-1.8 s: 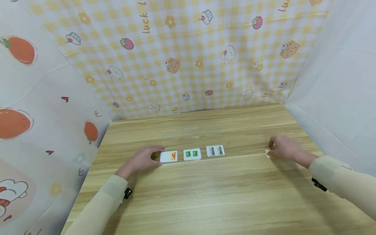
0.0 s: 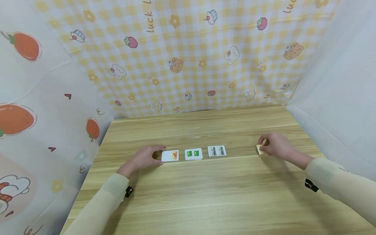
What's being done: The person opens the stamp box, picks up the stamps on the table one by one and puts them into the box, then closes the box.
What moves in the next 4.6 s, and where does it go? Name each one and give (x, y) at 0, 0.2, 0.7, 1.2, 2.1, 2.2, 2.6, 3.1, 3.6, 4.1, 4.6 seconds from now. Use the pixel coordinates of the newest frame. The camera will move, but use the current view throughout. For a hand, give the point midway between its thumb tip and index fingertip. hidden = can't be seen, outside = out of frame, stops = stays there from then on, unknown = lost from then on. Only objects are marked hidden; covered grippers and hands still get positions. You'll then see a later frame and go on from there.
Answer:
orange and yellow stamp: (260, 149) (257, 148) (240, 146) (220, 145) (189, 144) (185, 144) (171, 147) (167, 154) stops
right hand: (259, 149) (255, 147) (237, 145) (217, 144) (186, 143) (182, 143) (169, 148) (163, 154) (163, 155) (163, 155) (166, 151)

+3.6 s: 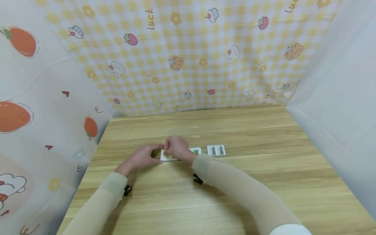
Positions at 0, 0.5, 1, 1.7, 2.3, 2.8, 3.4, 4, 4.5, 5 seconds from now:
right hand: (162, 154) (163, 154) (165, 150) (171, 158) stops

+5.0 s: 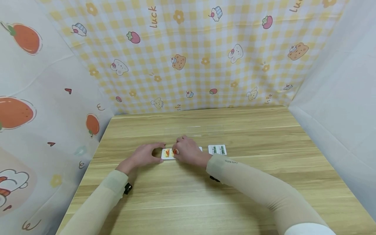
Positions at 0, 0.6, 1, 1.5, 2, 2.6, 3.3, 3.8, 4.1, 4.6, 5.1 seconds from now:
clear plastic lid: (172, 131) (172, 131) (172, 131) (172, 131) (172, 131) (170, 132) (169, 132) (169, 133) (169, 139) (168, 149) (169, 153)
left hand: (162, 154) (163, 148) (162, 138) (163, 131) (164, 132) (164, 133) (163, 132) (161, 135) (161, 140) (161, 150) (162, 154)
right hand: (171, 155) (172, 148) (172, 139) (174, 129) (173, 133) (172, 135) (171, 135) (171, 136) (170, 142) (170, 153) (170, 155)

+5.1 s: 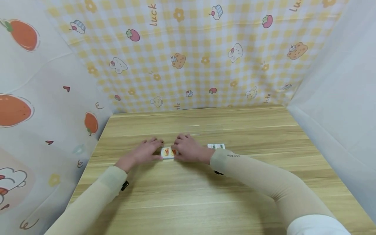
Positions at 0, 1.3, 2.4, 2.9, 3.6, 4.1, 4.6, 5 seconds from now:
left hand: (161, 153) (161, 154) (167, 140) (178, 131) (187, 130) (188, 133) stops
right hand: (170, 154) (171, 156) (174, 143) (187, 131) (196, 131) stops

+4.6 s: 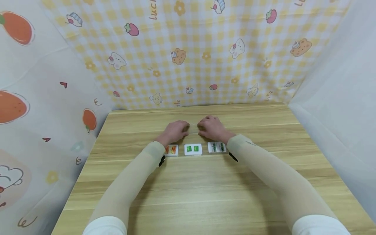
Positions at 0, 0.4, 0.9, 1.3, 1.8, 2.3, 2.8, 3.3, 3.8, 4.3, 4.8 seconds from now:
clear plastic lid: (193, 129) (193, 129) (193, 133) (192, 140) (193, 148) stops
left hand: (187, 131) (186, 132) (185, 135) (185, 143) (186, 151) stops
right hand: (196, 130) (195, 130) (196, 134) (196, 143) (197, 151) (197, 151) (197, 152) (197, 152) (197, 152) (197, 147) (204, 135)

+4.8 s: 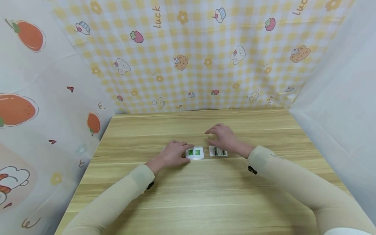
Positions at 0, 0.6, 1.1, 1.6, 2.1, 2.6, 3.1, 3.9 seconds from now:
clear plastic lid: (217, 131) (217, 131) (216, 131) (216, 131) (215, 133) (215, 135) (215, 142) (218, 151)
right hand: (205, 138) (212, 133) stops

